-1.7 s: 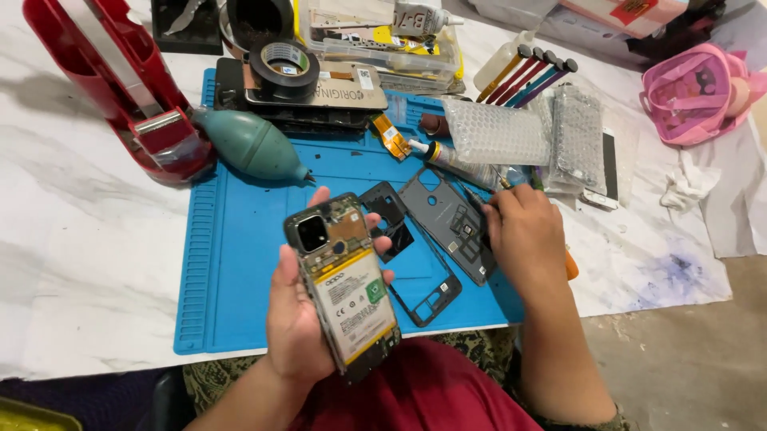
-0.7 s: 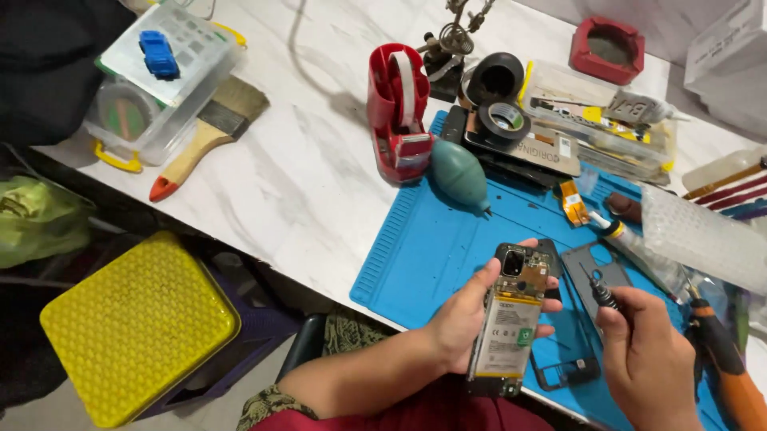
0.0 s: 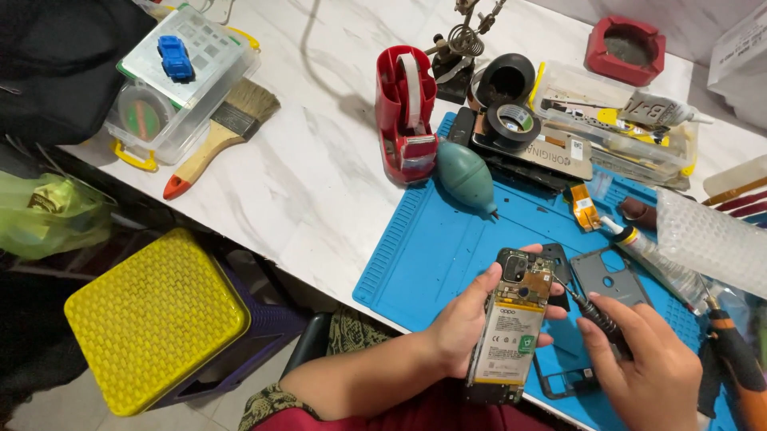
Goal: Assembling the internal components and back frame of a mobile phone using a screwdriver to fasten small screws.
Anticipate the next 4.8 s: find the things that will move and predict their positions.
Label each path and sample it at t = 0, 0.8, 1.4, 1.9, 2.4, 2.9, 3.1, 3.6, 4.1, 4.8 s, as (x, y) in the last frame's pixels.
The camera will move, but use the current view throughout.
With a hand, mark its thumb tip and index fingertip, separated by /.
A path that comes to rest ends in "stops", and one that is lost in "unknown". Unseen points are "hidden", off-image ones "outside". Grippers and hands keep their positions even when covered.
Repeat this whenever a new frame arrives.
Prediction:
opened Oppo phone with exposed battery: (511, 328) (506, 335) (507, 333) (511, 337) (508, 335) (507, 332) (506, 334) (505, 333) (487, 309) (437, 282)
small dark metal precision screwdriver: (603, 321) (610, 326) (610, 324) (609, 315) (615, 313) (618, 309) (607, 302) (613, 307) (688, 334) (699, 375)
left hand: (495, 263)/(539, 250) (522, 281)/(557, 270) (528, 284)/(560, 270) (539, 291)/(561, 268) (534, 286)/(556, 264) (532, 277)/(554, 260) (532, 278)/(553, 261) (527, 275)/(549, 258) (482, 251)/(516, 229) (452, 251)/(456, 224)
right hand: (584, 324)/(595, 296) (606, 335)/(609, 308) (607, 333)/(606, 306) (616, 330)/(605, 303) (586, 340)/(615, 296) (597, 315)/(636, 288) (611, 301)/(616, 279) (597, 309)/(597, 273) (672, 339)/(676, 309) (687, 372)/(696, 347)

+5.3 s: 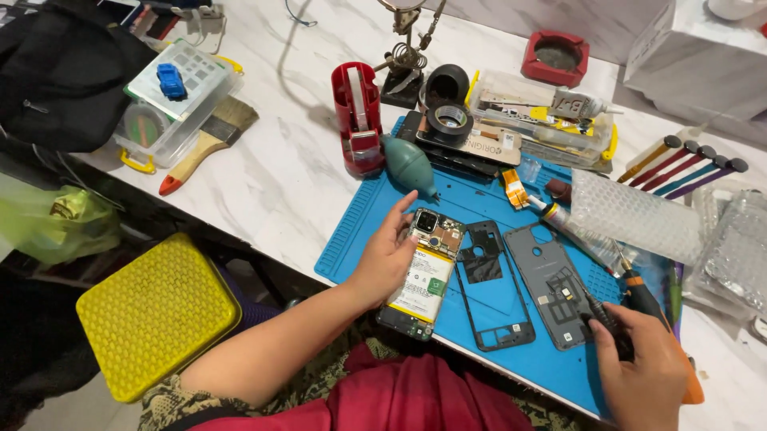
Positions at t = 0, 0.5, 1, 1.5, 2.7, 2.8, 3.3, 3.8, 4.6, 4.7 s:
small dark metal precision screwdriver: (608, 322) (656, 322) (507, 204) (439, 192) (428, 192) (431, 190) (438, 186) (431, 197) (441, 196) (440, 196)
left hand: (417, 236)/(417, 194) (412, 237)/(425, 204) (420, 240)/(423, 205) (416, 248)/(417, 191) (417, 242)/(405, 177) (416, 242)/(405, 177) (417, 239)/(405, 179) (416, 230)/(414, 230) stops
right hand: (600, 322)/(611, 305) (640, 331)/(667, 314) (498, 219)/(515, 203) (432, 203)/(442, 164) (423, 201)/(419, 169) (421, 203)/(422, 166) (430, 197)/(434, 161) (425, 209)/(437, 170) (434, 208)/(444, 169) (433, 208)/(441, 171)

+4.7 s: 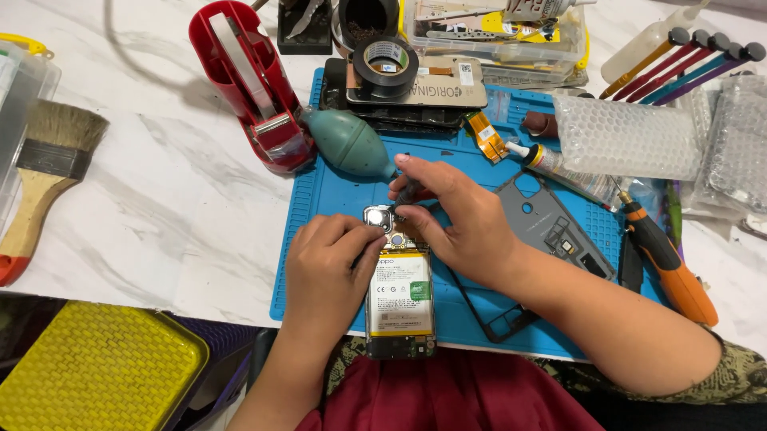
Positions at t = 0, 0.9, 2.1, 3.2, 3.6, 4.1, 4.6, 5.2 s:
small dark metal precision screwdriver: (405, 192) (392, 213) (400, 196) (402, 188) (400, 197) (400, 197) (400, 203) (397, 184)
left hand: (379, 234)/(380, 237) (380, 237)/(381, 240) (368, 227)/(375, 226) (372, 228)/(376, 227) (372, 229)/(375, 229) (372, 229)/(375, 229) (372, 229)/(375, 229) (359, 227)/(362, 225)
right hand: (398, 207)/(399, 158) (386, 211)/(366, 191) (402, 205)/(388, 165) (401, 201)/(393, 152) (397, 209)/(390, 164) (394, 210)/(390, 165) (386, 214)/(382, 173) (386, 201)/(395, 147)

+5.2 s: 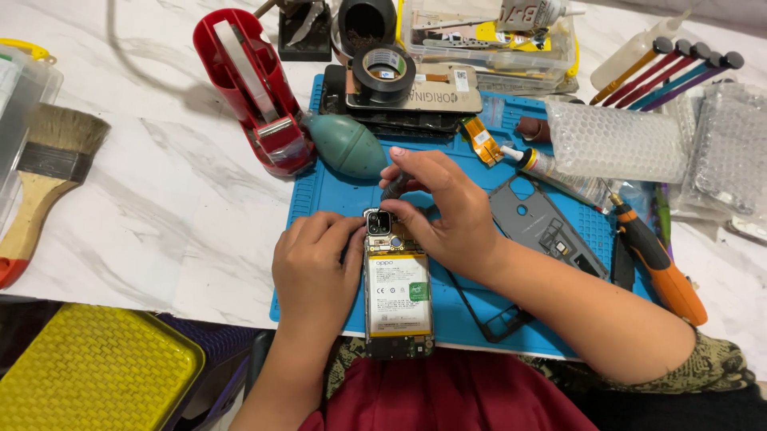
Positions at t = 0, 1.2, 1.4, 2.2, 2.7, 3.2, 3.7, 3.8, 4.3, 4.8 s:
small dark metal precision screwdriver: (397, 184) (369, 194) (367, 199) (369, 189) (371, 187) (370, 194) (370, 190) (367, 195) (373, 189) (367, 193)
right hand: (385, 201)/(395, 148) (362, 203)/(353, 168) (355, 215)/(347, 177) (369, 198)/(350, 158) (366, 197)/(358, 160) (359, 205)/(352, 166) (366, 200)/(352, 155) (365, 201)/(347, 168) (385, 189)/(357, 165) (368, 196)/(344, 172)

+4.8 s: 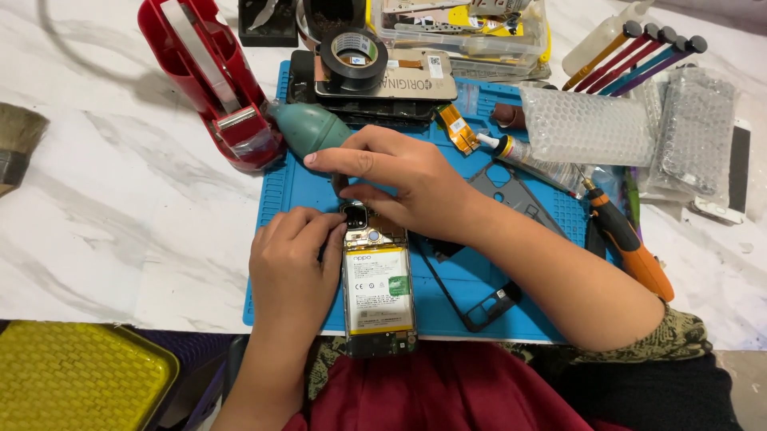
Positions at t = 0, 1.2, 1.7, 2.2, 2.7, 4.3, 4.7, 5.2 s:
small dark metal precision screwdriver: (339, 184) (340, 187) (341, 184) (353, 161) (349, 187) (375, 186) (373, 192) (355, 189)
right hand: (340, 188)/(312, 163) (333, 195)/(317, 165) (331, 207)/(318, 160) (351, 182)/(344, 125) (346, 210)/(340, 153) (363, 205)/(364, 148) (361, 212)/(360, 159) (354, 198)/(326, 169)

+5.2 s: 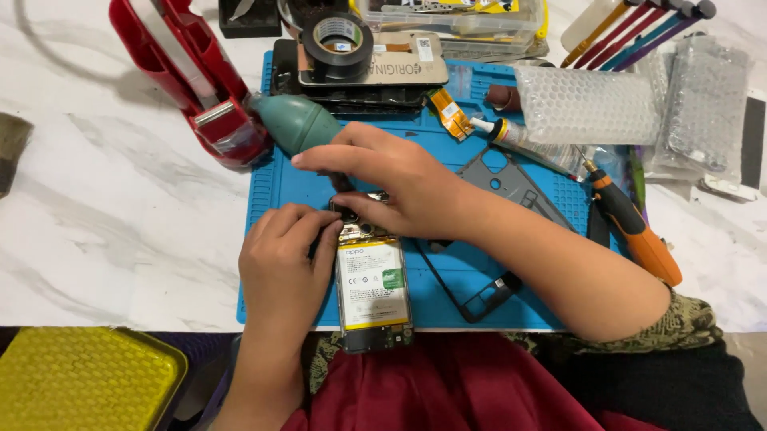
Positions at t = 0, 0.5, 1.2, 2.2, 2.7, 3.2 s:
small dark metal precision screwdriver: (338, 182) (354, 180) (357, 178) (381, 191) (608, 256) (587, 256)
left hand: (333, 220)/(335, 220) (339, 218)/(339, 219) (338, 221)/(339, 219) (337, 221)/(340, 227) (356, 237)/(354, 238) (460, 188)/(474, 213)
right hand: (339, 191)/(305, 162) (344, 188)/(318, 152) (354, 195)/(332, 146) (361, 209)/(375, 154) (606, 274)/(592, 223) (577, 260)/(582, 228)

